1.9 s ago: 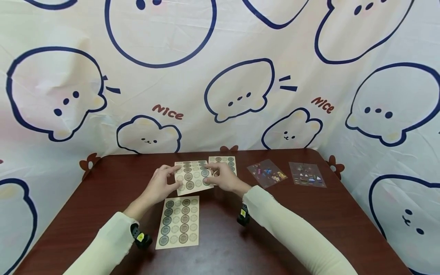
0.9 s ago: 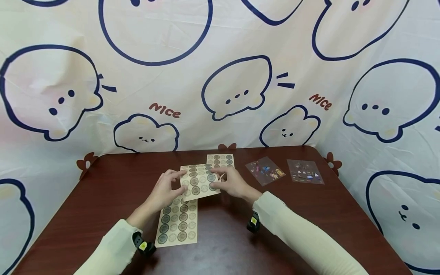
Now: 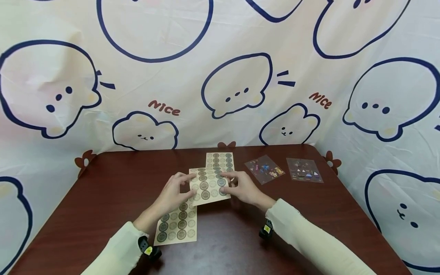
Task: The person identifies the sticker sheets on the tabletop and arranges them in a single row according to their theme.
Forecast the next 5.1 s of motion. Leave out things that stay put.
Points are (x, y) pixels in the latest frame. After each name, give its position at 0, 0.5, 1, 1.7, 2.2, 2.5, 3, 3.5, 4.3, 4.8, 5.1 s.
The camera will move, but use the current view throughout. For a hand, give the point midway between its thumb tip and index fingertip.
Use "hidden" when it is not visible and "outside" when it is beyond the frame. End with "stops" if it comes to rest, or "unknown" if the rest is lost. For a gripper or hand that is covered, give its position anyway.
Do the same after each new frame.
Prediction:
cream sheet of round stickers: (210, 186) (213, 191) (217, 202) (218, 211) (217, 213) (216, 212) (213, 209) (210, 207) stops
cream sheet of round stickers: (177, 218) (177, 218) (177, 218) (177, 218) (177, 218) (177, 216) (176, 213) (171, 210) stops
left hand: (192, 183) (196, 188) (200, 196) (201, 210) (200, 212) (199, 213) (196, 210) (192, 207) stops
right hand: (215, 182) (220, 188) (224, 199) (225, 213) (223, 215) (223, 215) (219, 212) (215, 209) stops

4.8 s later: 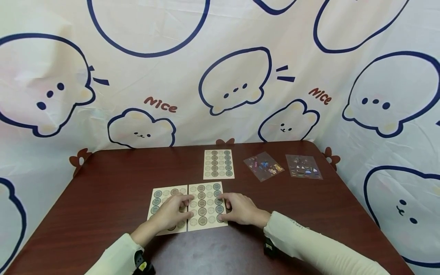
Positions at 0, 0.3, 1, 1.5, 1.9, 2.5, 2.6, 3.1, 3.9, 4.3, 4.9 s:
left hand: (189, 206) (188, 206) (185, 207) (185, 205) (186, 201) (191, 190) (191, 189) (193, 181) (197, 169) (198, 165) (201, 163)
right hand: (213, 208) (212, 208) (209, 208) (209, 208) (210, 205) (217, 190) (218, 188) (219, 181) (226, 170) (228, 166) (226, 163)

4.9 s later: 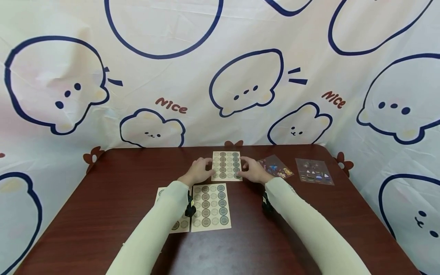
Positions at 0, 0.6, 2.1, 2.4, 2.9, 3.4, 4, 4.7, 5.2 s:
cream sheet of round stickers: (226, 166) (226, 166) (227, 166) (226, 166) (227, 166) (228, 166) (228, 169) (229, 170) (237, 177)
left hand: (209, 165) (209, 165) (211, 168) (211, 168) (212, 168) (214, 165) (212, 166) (213, 168) (219, 175)
right hand: (234, 165) (234, 165) (232, 167) (232, 167) (233, 167) (234, 164) (233, 163) (235, 165) (242, 172)

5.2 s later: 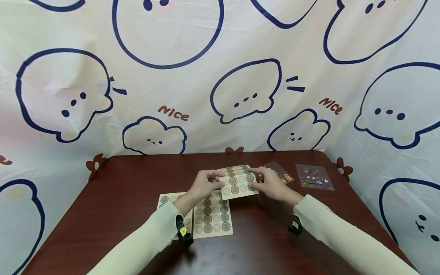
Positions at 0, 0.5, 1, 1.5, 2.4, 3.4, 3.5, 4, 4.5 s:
cream sheet of round stickers: (238, 182) (243, 188) (250, 197) (252, 205) (251, 209) stops
left hand: (220, 180) (226, 185) (233, 194) (235, 206) (233, 210) stops
right hand: (243, 177) (250, 184) (257, 193) (258, 202) (257, 207) stops

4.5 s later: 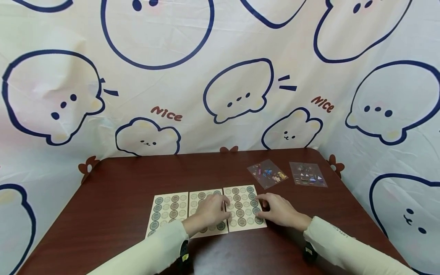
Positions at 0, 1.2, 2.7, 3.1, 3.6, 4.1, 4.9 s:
clear sheet of colorful stickers: (267, 174) (267, 174) (265, 174) (259, 171) (248, 169) (239, 170) (237, 171)
left hand: (225, 210) (235, 190) (232, 179) (229, 176) (228, 173) (225, 172) (223, 173)
right hand: (250, 205) (266, 182) (272, 171) (266, 170) (255, 170) (244, 171) (244, 170)

